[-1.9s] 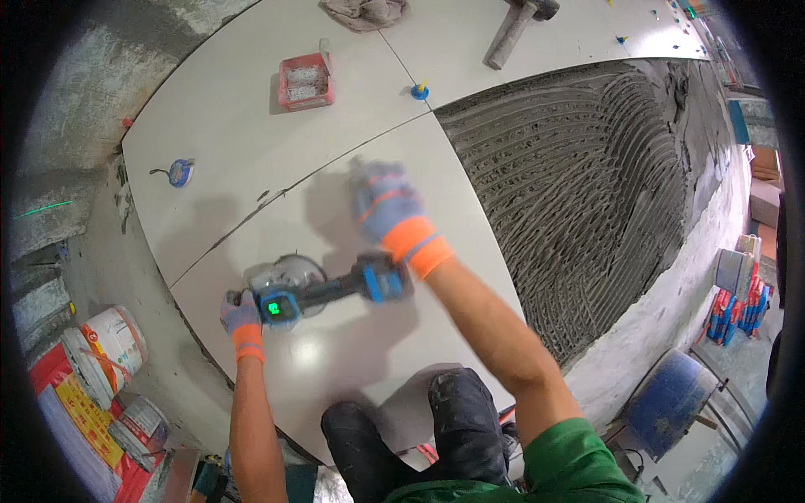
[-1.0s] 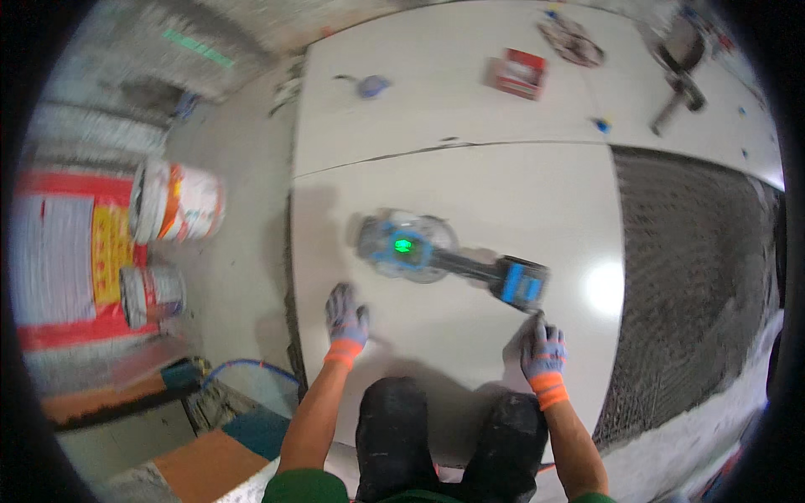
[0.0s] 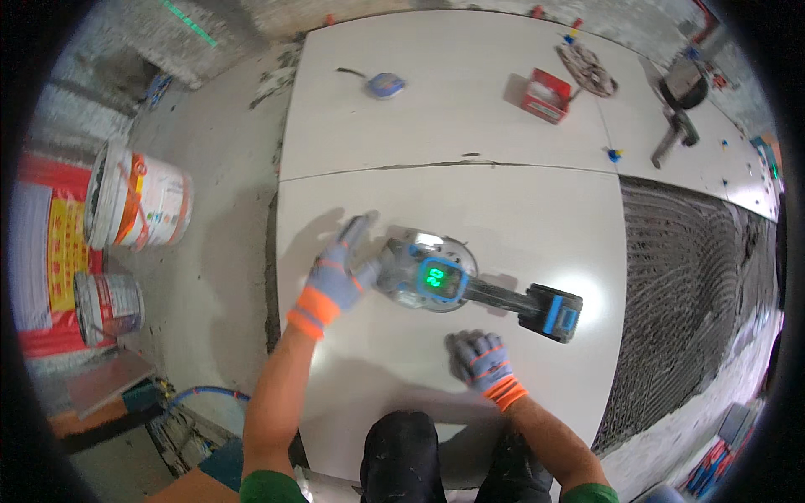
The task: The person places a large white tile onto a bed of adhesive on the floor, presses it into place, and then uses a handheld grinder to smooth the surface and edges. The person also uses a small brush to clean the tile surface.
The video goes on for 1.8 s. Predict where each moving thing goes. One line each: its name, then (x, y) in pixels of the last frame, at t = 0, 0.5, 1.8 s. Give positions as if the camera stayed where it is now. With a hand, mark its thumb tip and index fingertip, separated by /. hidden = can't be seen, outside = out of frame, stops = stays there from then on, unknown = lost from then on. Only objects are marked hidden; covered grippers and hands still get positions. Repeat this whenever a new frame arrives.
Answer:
red plastic box of tile spacers: (547, 96) (547, 96) (465, 414)
small flat metal scraper: (574, 94) hidden (459, 430)
left hand: (373, 262)/(366, 218) (393, 184)/(389, 133) (464, 428)/(422, 409)
right hand: (464, 365)/(462, 339) (562, 314)/(577, 287) (552, 302)/(564, 279)

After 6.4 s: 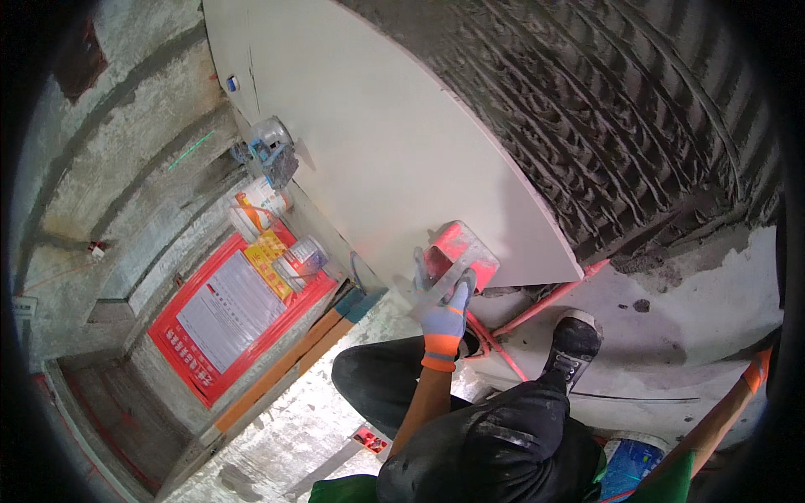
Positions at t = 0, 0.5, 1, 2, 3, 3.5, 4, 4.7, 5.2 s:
red plastic box of tile spacers: (460, 257) (407, 252) (382, 274) (377, 276) (393, 266) (393, 266) (393, 266) (393, 266) (399, 256)
small flat metal scraper: (445, 282) (390, 270) (369, 287) (365, 289) (366, 274) (366, 274) (366, 274) (366, 274) (375, 257)
left hand: (468, 282)/(457, 264) (416, 265)/(415, 255) (385, 282)/(383, 276) (383, 285)/(378, 277) (394, 280)/(377, 252) (336, 222)/(324, 206) (330, 239)/(322, 227) (354, 271)/(348, 262) (406, 241)/(394, 224)

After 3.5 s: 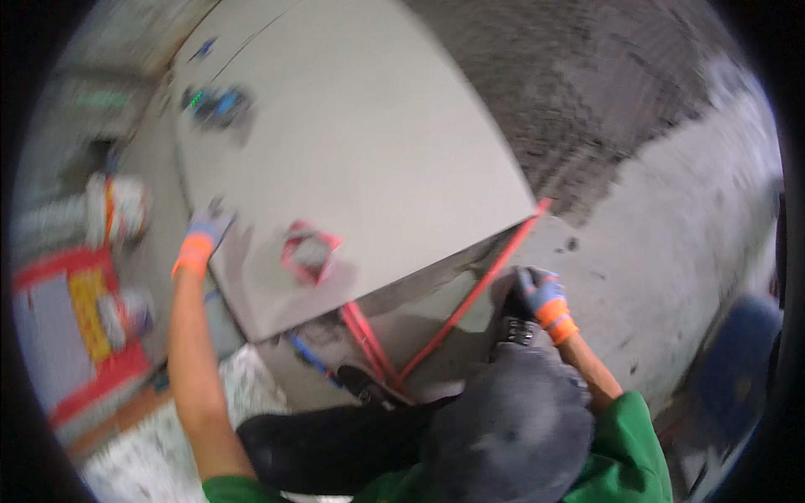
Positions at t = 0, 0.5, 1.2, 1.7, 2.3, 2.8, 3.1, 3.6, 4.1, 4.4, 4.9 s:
red plastic box of tile spacers: (309, 254) (309, 254) (309, 254) (318, 243) (255, 292) (253, 310) stops
small flat metal scraper: (298, 234) (298, 234) (298, 234) (311, 216) (238, 283) hidden hidden hidden hidden hidden hidden
left hand: (230, 215)/(221, 198) (215, 232)/(205, 224) (219, 295)/(209, 289) (324, 235)/(311, 220) (252, 288)/(252, 288) (205, 280)/(203, 270) (237, 194)/(228, 184) (224, 154)/(209, 151) (221, 151)/(204, 145) (221, 150)/(204, 146) (224, 149)/(212, 147)
right hand: (519, 273)/(522, 273) (536, 254)/(538, 262) (552, 238)/(556, 246) (534, 249)/(541, 249) (512, 267)/(526, 261) (466, 215)/(475, 212) (398, 120)/(399, 101) (377, 48)/(374, 26) (360, 10)/outside outside (338, 9)/(338, 11)

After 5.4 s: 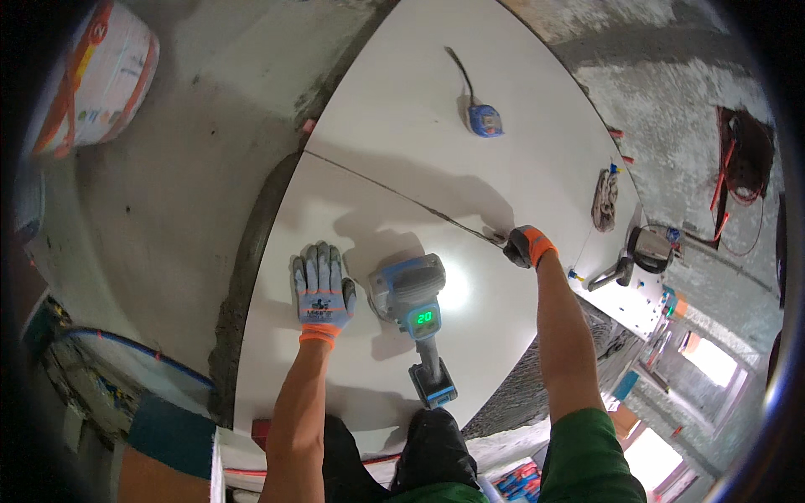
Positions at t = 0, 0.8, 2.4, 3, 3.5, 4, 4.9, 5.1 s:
left hand: (347, 283)/(331, 250) (353, 284)/(338, 250) (314, 254)/(304, 223) (330, 411)/(332, 392) (320, 398)/(321, 380) (321, 392)/(322, 377) (329, 382)/(328, 368) (325, 379)/(323, 365)
right hand: (503, 246)/(511, 249) (492, 228)/(493, 239) (699, 435)/(709, 420) (449, 458)/(453, 449) (392, 457)/(397, 457) (373, 453)/(372, 449) (399, 481)/(395, 480) (380, 483)/(375, 482)

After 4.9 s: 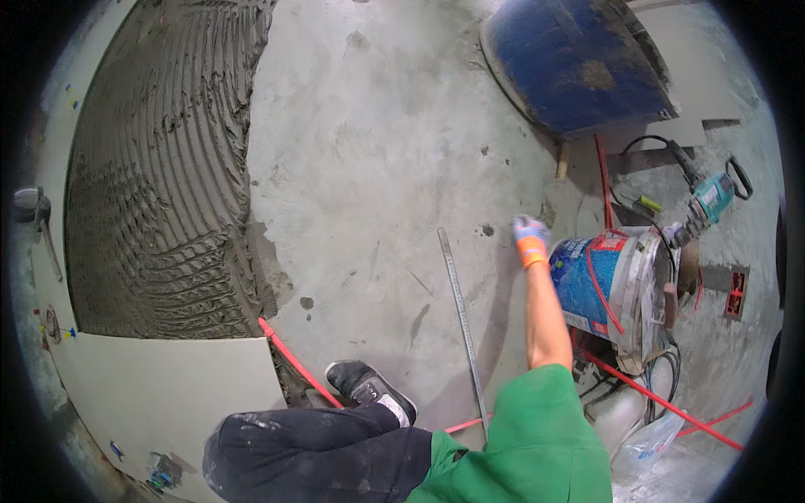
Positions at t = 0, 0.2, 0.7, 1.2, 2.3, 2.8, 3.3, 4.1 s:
narrow steel trowel with wooden handle: hidden (550, 220) (490, 189) (479, 179) (179, 363) (110, 434) (148, 500) (160, 489)
left hand: (250, 475)/(243, 472) (249, 477)/(244, 475) (250, 476)/(249, 475) (254, 482)/(252, 479) (257, 492)/(252, 488) (197, 472)/(194, 480) (185, 474)/(184, 479) (182, 474)/(182, 479)
right hand: (516, 219)/(521, 219) (549, 212)/(549, 215) (509, 187)/(507, 176) (485, 215)/(488, 216) (200, 344)/(214, 383) (125, 443)/(121, 431) (138, 496)/(135, 489) (145, 486)/(141, 481)

